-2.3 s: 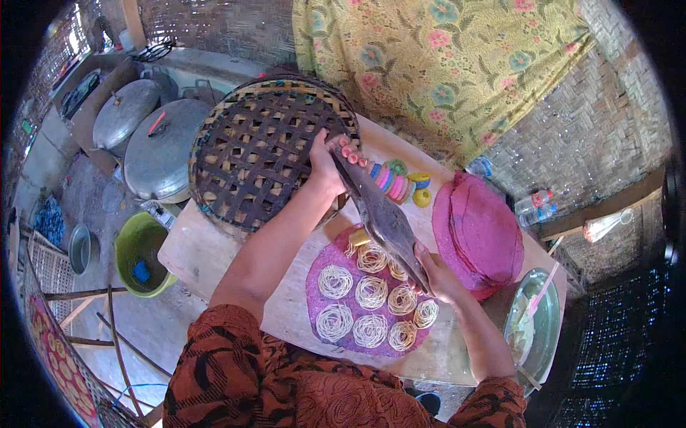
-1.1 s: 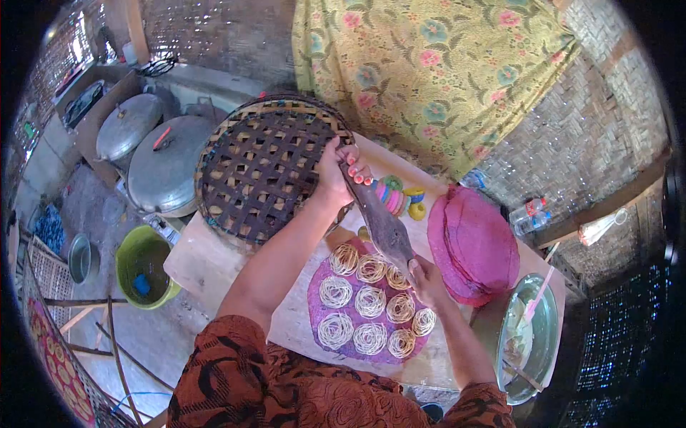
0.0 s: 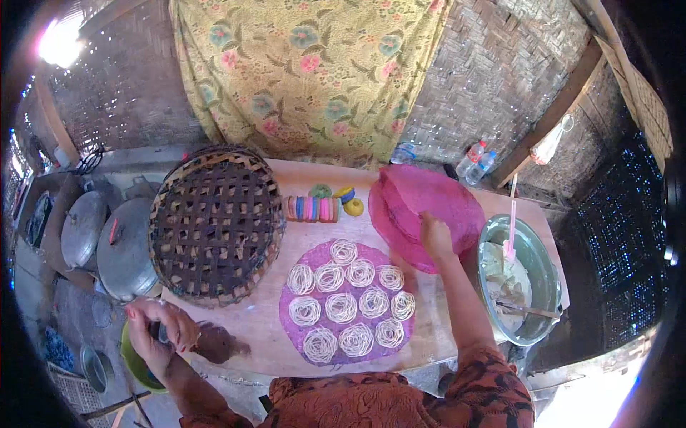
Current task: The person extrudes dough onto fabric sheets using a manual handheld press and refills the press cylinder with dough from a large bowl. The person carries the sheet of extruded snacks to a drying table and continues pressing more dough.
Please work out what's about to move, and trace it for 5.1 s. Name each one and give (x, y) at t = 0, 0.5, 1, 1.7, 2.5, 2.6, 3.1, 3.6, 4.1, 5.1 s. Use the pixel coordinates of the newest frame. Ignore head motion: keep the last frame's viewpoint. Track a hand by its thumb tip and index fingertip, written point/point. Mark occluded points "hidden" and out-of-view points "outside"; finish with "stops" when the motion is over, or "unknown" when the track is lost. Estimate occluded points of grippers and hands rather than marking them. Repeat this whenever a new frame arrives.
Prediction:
wooden press plunger with white piston: (209, 341) (208, 360) (207, 370) (341, 330) (329, 339) (337, 339) (346, 338) (340, 336) (311, 343) (372, 383)
wooden press handle with brass cylinder: hidden hidden hidden (330, 341) (318, 352) (329, 353) (335, 351) (331, 350) (335, 355) (344, 366)
round pink mesh sheet: (429, 205) (346, 293) (345, 302) (349, 296) stops
left hand: (122, 303)/(168, 343) (127, 318)/(173, 354) (121, 352)/(175, 357) (250, 263)/(276, 285) (230, 273)/(255, 295) (249, 275)/(271, 296) (259, 268)/(273, 290) (250, 274)/(260, 296) (203, 267)/(219, 297) (379, 403)/(393, 386)
right hand: (426, 224)/(424, 220) (336, 354)/(325, 327) (323, 364)/(318, 343) (373, 327)/(379, 356) (365, 339)/(380, 363) (373, 340)/(387, 364) (398, 328)/(364, 354) (365, 342)/(335, 355) (340, 371)/(335, 346) (390, 335)/(376, 306)

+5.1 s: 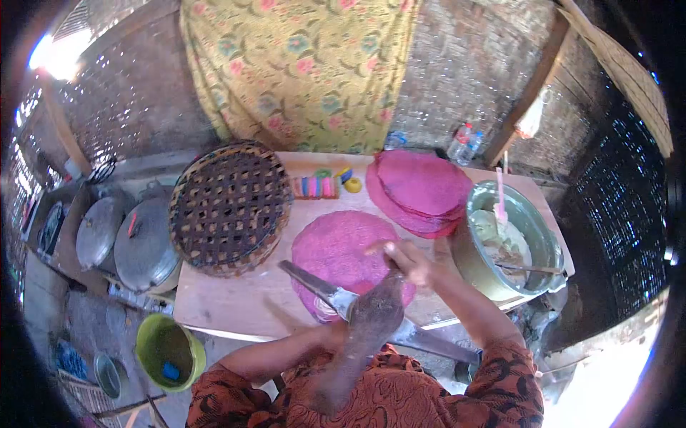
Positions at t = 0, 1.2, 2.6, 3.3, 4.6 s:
wooden press plunger with white piston: (375, 316) (451, 221) (524, 189) (509, 192) (559, 208)
wooden press handle with brass cylinder: (348, 305) (438, 199) (550, 213) (537, 207) (558, 137)
dough-covered scraper knife: (527, 267) (510, 267) (548, 219) (545, 221) (532, 246)
left hand: (384, 342)/(397, 325) (451, 182)/(428, 155) (551, 209)/(552, 197) (539, 201)/(540, 187) (558, 148)/(557, 145)
right hand: (383, 257)/(370, 239) (534, 270)/(531, 267) (576, 232)/(572, 220) (578, 243)/(580, 229) (555, 246)/(546, 232)

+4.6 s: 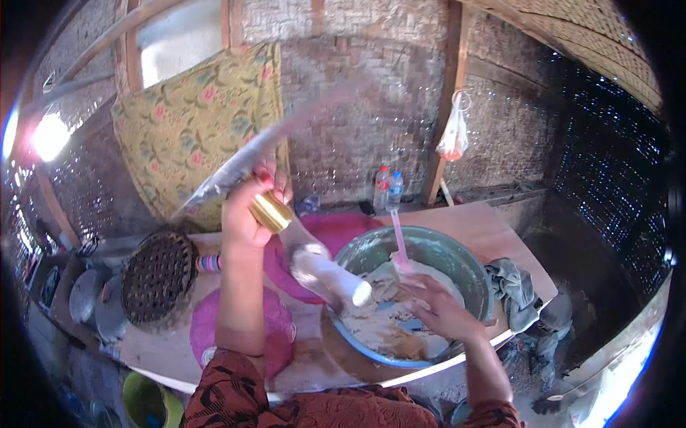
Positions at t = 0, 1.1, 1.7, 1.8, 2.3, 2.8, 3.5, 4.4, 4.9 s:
wooden press plunger with white piston: (311, 263) (202, 320) (198, 304) (204, 310) (179, 312) (197, 334) (217, 319) (222, 330) (239, 321)
wooden press handle with brass cylinder: (244, 171) (214, 351) (193, 330) (198, 333) (175, 328) (192, 348) (211, 335) (215, 341) (233, 337)
dough-covered scraper knife: (413, 303) (437, 333) stops
left hand: (260, 183)/(261, 179) (222, 374)/(227, 354) (162, 265)/(179, 262) (172, 279)/(185, 275) (143, 277)/(151, 277) (165, 294)/(170, 296) (182, 276)/(190, 279) (190, 286)/(197, 290) (206, 275)/(214, 282)
right hand: (408, 307)/(401, 288) (196, 347)/(208, 301) (220, 318)/(219, 351) (216, 319)/(222, 350) (201, 330)/(213, 344) (216, 356)/(227, 369) (231, 337)/(251, 353) (235, 348)/(246, 367) (251, 334)/(266, 362)

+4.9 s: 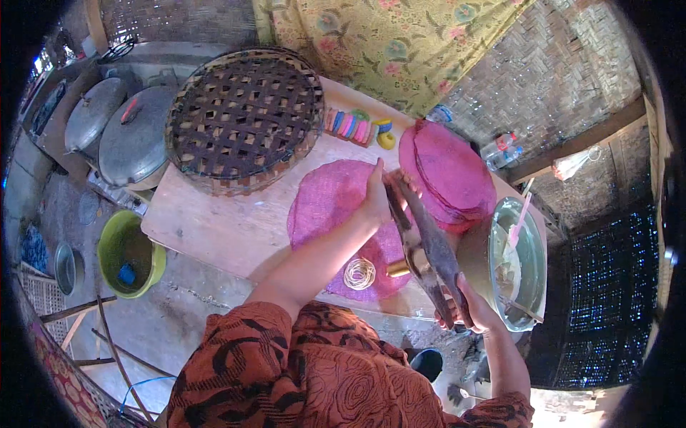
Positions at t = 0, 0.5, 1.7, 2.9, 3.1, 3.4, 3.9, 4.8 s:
wooden press plunger with white piston: (437, 248) (451, 249) (441, 212) (457, 196) (434, 224) (419, 279) (569, 282) (454, 222)
wooden press handle with brass cylinder: (415, 262) (431, 261) (424, 220) (443, 210) (443, 267) (431, 310) (484, 255) (491, 168)
dough-covered scraper knife: (523, 309) (523, 309) (523, 309) (523, 309) (523, 309) (523, 309) (529, 304) (539, 295)
left hand: (380, 156)/(402, 176) (392, 159)/(413, 176) (392, 126)/(406, 142) (392, 98)/(418, 116) (428, 262)/(445, 237) (450, 306)/(464, 285) (476, 268)/(480, 256) (491, 181)/(472, 147)
right hand: (464, 275)/(435, 297) (476, 279)/(458, 305) (462, 236)/(449, 262) (492, 220)/(473, 252) (501, 258)/(486, 255) (457, 247)/(445, 241) (586, 228)/(596, 211) (543, 309)/(540, 303)

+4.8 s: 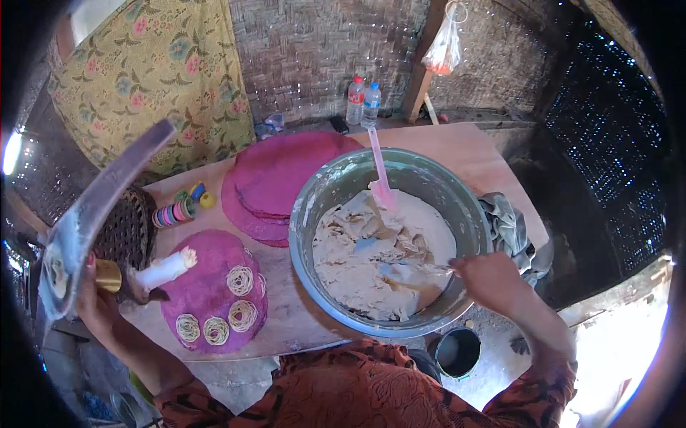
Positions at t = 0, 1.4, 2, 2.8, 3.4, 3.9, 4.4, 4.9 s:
wooden press plunger with white piston: (145, 280) (220, 212) (204, 218) (218, 212) (231, 207) (217, 280) (263, 278) (117, 301)
wooden press handle with brass cylinder: (66, 267) (340, 189) (305, 166) (361, 167) (354, 138) (62, 172) (186, 282) (158, 323)
dough-covered scraper knife: (429, 267) (410, 221) (450, 204) (409, 123) (384, 183) (387, 258) (434, 288) (434, 288)
left hand: (82, 265)/(77, 251) (347, 198)/(344, 157) (333, 170)/(308, 148) (397, 176)/(374, 132) (373, 148)/(359, 110) (79, 169)/(84, 165) (193, 281)/(181, 261) (168, 346)/(165, 324)
right hand: (465, 278)/(457, 268) (472, 274)/(465, 239) (517, 269)/(507, 239) (450, 233)/(469, 178) (434, 250)/(429, 218) (366, 296)/(360, 252) (259, 280)/(257, 260) (138, 346)/(110, 282)

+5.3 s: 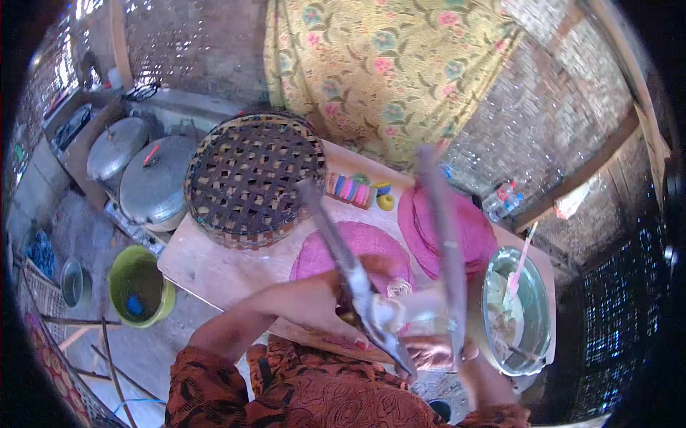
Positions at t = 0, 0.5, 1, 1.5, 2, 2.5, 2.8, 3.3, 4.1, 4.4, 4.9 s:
wooden press plunger with white piston: (452, 284) (402, 226) (361, 225) (354, 221) (364, 244) (383, 249) (386, 253) (386, 255) (413, 269) stops
wooden press handle with brass cylinder: (370, 310) (355, 252) (334, 242) (331, 240) (342, 256) (363, 266) (365, 271) (364, 272) (396, 281) stops
left hand: (371, 339)/(395, 272) (331, 131)/(374, 139) (288, 152)/(306, 157) (279, 149)/(299, 155) (304, 165)/(318, 176) (318, 180)/(336, 186) (313, 176)/(338, 187) (317, 183)/(335, 192) (363, 197)/(375, 210) (358, 188)/(373, 204) (360, 194)/(373, 208)
right hand: (469, 347)/(407, 341) (435, 277)/(381, 290) (397, 268)/(380, 273) (396, 271)/(381, 276) (390, 289)/(379, 288) (416, 287)/(402, 300) (423, 292)/(406, 308) (419, 294)/(409, 310) (439, 292)/(423, 312) (443, 299)/(429, 321) (441, 302)/(431, 323)

